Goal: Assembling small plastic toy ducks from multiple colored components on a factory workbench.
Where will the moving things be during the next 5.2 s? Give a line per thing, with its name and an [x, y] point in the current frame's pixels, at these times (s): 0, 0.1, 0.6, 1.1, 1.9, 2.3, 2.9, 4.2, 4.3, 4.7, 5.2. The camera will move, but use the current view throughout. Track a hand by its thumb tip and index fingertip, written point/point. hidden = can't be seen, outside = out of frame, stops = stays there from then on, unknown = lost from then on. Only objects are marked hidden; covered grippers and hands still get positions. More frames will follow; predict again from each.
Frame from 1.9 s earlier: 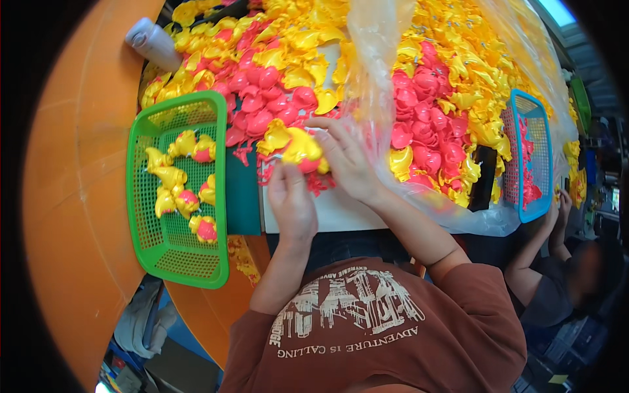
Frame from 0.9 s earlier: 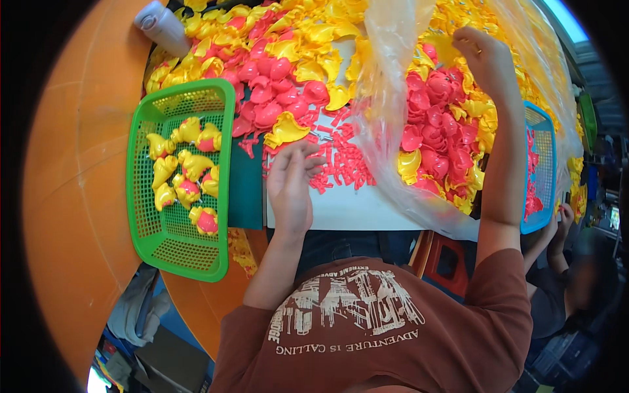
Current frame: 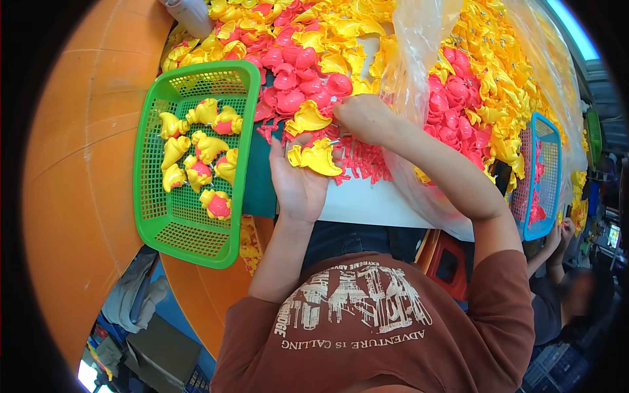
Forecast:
yellow duck shell with metal pin: [316, 157] [317, 157] [324, 155] [336, 167] [328, 167] [311, 152] [320, 144] [332, 136] [332, 136] [331, 135] [337, 137]
red duck belly piece: hidden hidden hidden hidden hidden [335, 83] [345, 137] [328, 142] [329, 143] [327, 149] [329, 150]
left hand: [285, 141]/[308, 136] [283, 142]/[313, 135] [314, 150]/[313, 124] [331, 152]/[339, 136] [321, 156]/[328, 141] [307, 147]/[309, 135] [323, 136]/[320, 119] [286, 136]/[324, 113] [286, 136]/[324, 113] [288, 136]/[324, 112] [295, 138]/[330, 113]
right hand: [348, 127]/[349, 121] [345, 127]/[347, 116] [346, 150]/[355, 143] [349, 158]/[351, 145] [339, 157]/[331, 145] [337, 85]/[335, 66] [343, 150]/[345, 130] [340, 154]/[335, 147] [341, 155]/[336, 148] [338, 159]/[336, 152] [338, 160]/[340, 156]

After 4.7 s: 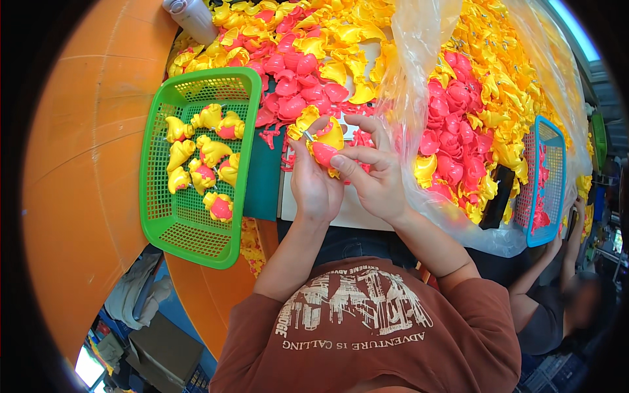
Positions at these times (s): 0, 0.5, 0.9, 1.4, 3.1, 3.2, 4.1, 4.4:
yellow duck shell with metal pin: [330, 140] [335, 143] [336, 145] [337, 147] [339, 157] [337, 159] stops
red duck belly piece: [325, 154] [327, 155] [328, 157] [330, 159] [326, 161] [324, 162] [328, 168] [331, 169]
left hand: [287, 141]/[324, 118] [295, 143]/[329, 119] [295, 142]/[330, 121] [299, 142]/[333, 124] [296, 142]/[323, 123] [298, 143]/[329, 125] [299, 152]/[326, 132] [304, 150]/[327, 132]
right hand: [335, 164]/[335, 157] [336, 165]/[338, 160] [339, 166]/[340, 162] [341, 169]/[342, 165] [361, 124]/[350, 121] [356, 127]/[349, 118] [338, 192]/[336, 144] [339, 195]/[337, 146]

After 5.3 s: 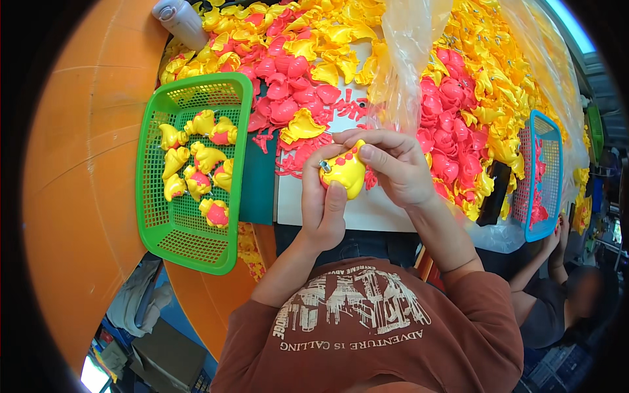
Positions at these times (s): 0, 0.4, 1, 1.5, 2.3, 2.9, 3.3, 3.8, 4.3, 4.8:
yellow duck shell with metal pin: [343, 171] [338, 153] [340, 149] [331, 148] [193, 166] [207, 195] stops
yellow duck shell half: [347, 177] [341, 157] [342, 145] [334, 147] hidden hidden hidden hidden hidden hidden
yellow duck shell with metal pin: hidden hidden hidden hidden [452, 75] [408, 87] [323, 133] [285, 145] stops
left hand: [333, 183]/[336, 149] [324, 166]/[330, 141] [329, 157]/[329, 133] [330, 155]/[323, 133] [233, 157]/[258, 133] [303, 137]/[321, 132] [325, 145]/[318, 125] [277, 152]/[281, 127] [293, 148]/[289, 136] [282, 144]/[280, 137]
right hand: [364, 150]/[345, 142] [359, 143]/[337, 136] [357, 117]/[339, 135] [351, 127]/[334, 135] [443, 73]/[445, 61] [430, 110]/[427, 102] [347, 146]/[343, 133] [337, 133]/[334, 127] [343, 126]/[341, 113] [316, 128]/[319, 125]

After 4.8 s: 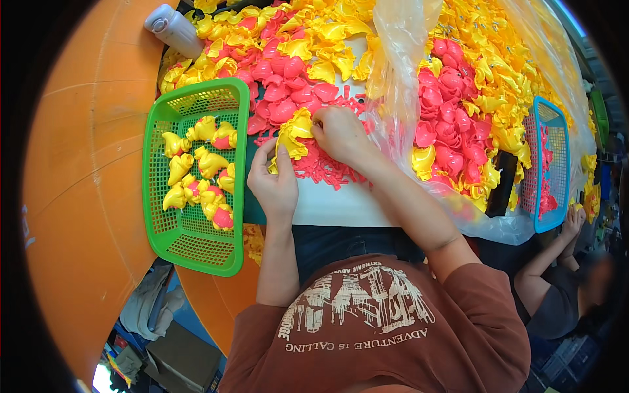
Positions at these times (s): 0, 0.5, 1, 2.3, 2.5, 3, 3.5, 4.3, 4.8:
yellow duck shell with metal pin: [286, 150] [327, 141] [324, 149] [290, 159] [301, 162] [312, 163] [316, 168] [320, 173] [290, 165]
yellow duck shell half: [300, 125] [328, 94] stops
left hand: [283, 146]/[280, 139] [316, 125]/[298, 104] [323, 144]/[320, 130] [291, 156]/[285, 144] [301, 161]/[292, 148] [317, 162]/[308, 150] [323, 163]/[317, 150] [327, 169]/[321, 154] [290, 159]/[287, 152]
right hand: [317, 127]/[320, 124] [345, 142]/[345, 136] [343, 139]/[336, 130] [352, 147]/[349, 142] [348, 150]/[347, 147] [344, 145]/[341, 138] [335, 156]/[337, 148] [332, 165]/[330, 156] [294, 113]/[287, 101]

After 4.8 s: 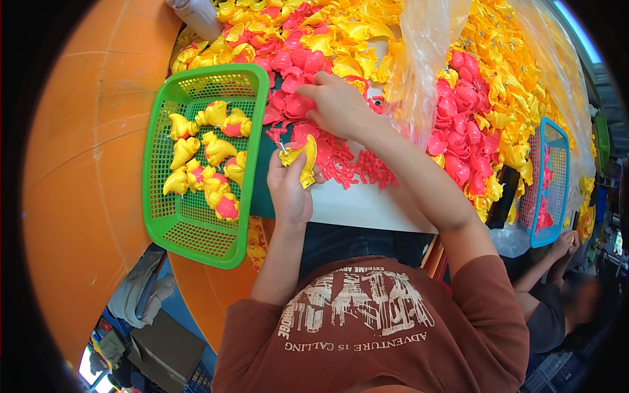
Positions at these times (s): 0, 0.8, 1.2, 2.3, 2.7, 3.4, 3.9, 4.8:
yellow duck shell with metal pin: [301, 159] [335, 142] [340, 145] [344, 149] [329, 153] [319, 143] [340, 157] [344, 162]
red duck belly piece: [301, 103] [337, 148] [338, 158] [337, 166] [322, 159] [308, 149] [327, 155] [336, 165]
yellow duck shell half: [349, 92] [349, 92] [349, 92] [349, 92] [349, 92] [353, 95] [353, 152] [348, 156]
left hand: [302, 154]/[299, 146] [298, 131]/[333, 114] [304, 137]/[337, 118] [308, 141]/[344, 122] [299, 145]/[334, 130] [285, 133]/[324, 123] [294, 136]/[329, 117] [299, 142]/[339, 132]
right hand: [309, 107]/[304, 94] [348, 164]/[350, 153] [349, 170]/[351, 161] [350, 177]/[349, 167] [335, 163]/[338, 154] [369, 105]/[352, 91] [369, 169]/[354, 144] [352, 197]/[354, 145]

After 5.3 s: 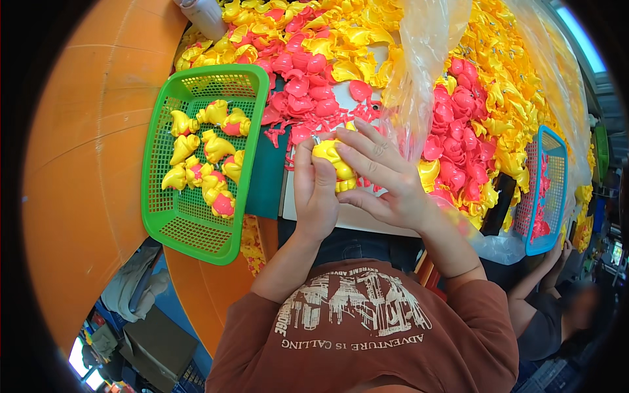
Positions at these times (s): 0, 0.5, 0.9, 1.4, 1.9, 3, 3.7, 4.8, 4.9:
yellow duck shell with metal pin: [334, 164] [347, 168] [347, 163] [340, 167] [342, 166] [345, 151] [342, 156] [213, 145] [213, 145]
yellow duck shell half: [336, 161] [352, 173] [351, 164] [343, 163] [344, 162] [350, 155] [346, 156] hidden hidden
left hand: [318, 153]/[328, 136] [365, 187]/[346, 146] [362, 173]/[343, 137] [306, 150]/[334, 132] [307, 149]/[334, 131] [348, 162]/[330, 139] [343, 163]/[341, 142] [310, 151]/[298, 134] [315, 159]/[302, 147]
right hand: [346, 198]/[340, 146] [368, 146]/[349, 130] [359, 140]/[352, 116] [350, 188]/[340, 147] [352, 190]/[343, 150] [365, 122]/[344, 126] [353, 128]/[354, 139] [477, 54]/[480, 44] [475, 44]/[477, 33]

